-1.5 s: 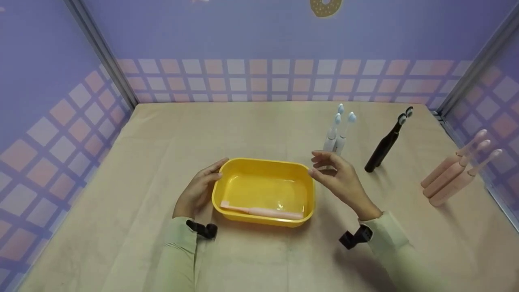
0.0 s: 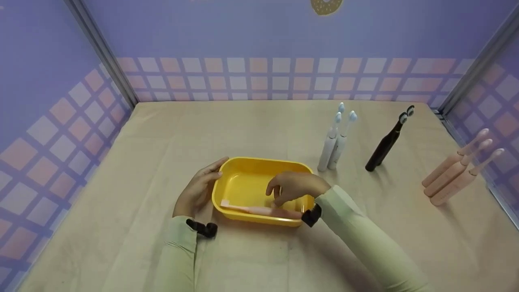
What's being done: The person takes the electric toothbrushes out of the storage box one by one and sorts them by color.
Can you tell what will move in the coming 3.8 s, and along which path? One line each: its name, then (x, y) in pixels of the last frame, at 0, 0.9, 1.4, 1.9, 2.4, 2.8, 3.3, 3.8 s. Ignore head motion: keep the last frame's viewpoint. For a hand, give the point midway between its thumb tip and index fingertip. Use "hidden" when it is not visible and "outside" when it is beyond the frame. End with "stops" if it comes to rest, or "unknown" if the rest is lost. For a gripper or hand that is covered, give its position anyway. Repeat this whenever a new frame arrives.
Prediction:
pink electric toothbrush: (263, 211) (263, 211) (263, 211) (264, 212) (265, 211) (264, 209) (267, 202) (271, 196)
right hand: (268, 199) (269, 209) (271, 209) (273, 211) (275, 211) (277, 209) (278, 204) (279, 200)

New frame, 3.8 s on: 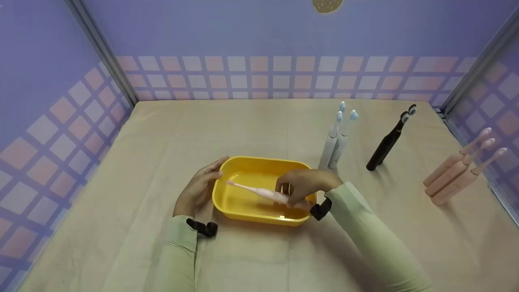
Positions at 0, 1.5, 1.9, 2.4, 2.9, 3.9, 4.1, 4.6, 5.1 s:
pink electric toothbrush: (271, 195) (287, 160) (306, 155) (338, 148) (365, 151) (412, 163) (420, 165) (448, 176) (465, 186)
right hand: (280, 200) (293, 170) (308, 163) (334, 156) (358, 157) (399, 169) (406, 171) (431, 180) (446, 190)

